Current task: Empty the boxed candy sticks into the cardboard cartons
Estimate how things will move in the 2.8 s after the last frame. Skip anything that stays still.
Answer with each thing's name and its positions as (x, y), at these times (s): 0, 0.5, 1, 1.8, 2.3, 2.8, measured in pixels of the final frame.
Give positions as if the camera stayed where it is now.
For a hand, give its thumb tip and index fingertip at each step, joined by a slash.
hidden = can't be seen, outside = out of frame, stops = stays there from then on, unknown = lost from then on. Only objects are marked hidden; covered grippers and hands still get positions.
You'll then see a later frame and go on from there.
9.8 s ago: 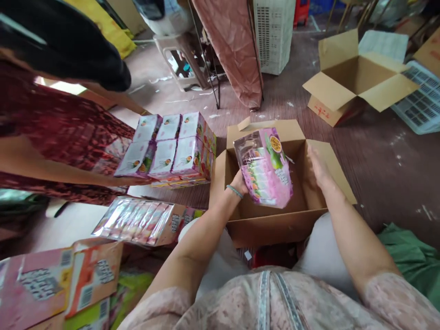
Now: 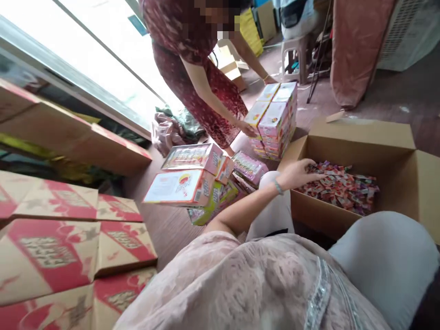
orange and white grapefruit candy box: (179, 187) (183, 187) (183, 189) (190, 160) (329, 133) (340, 149)
left hand: (325, 175)/(313, 164) (196, 194)/(190, 172) (165, 178)/(161, 187) unknown

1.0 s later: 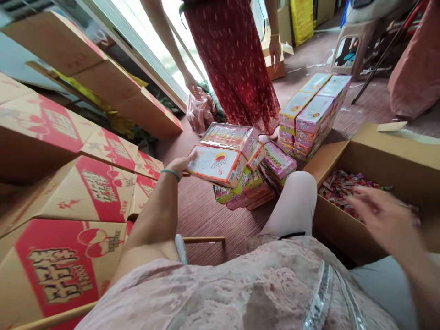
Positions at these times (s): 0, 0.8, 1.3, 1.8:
orange and white grapefruit candy box: (215, 166) (248, 140) (419, 146) (407, 167)

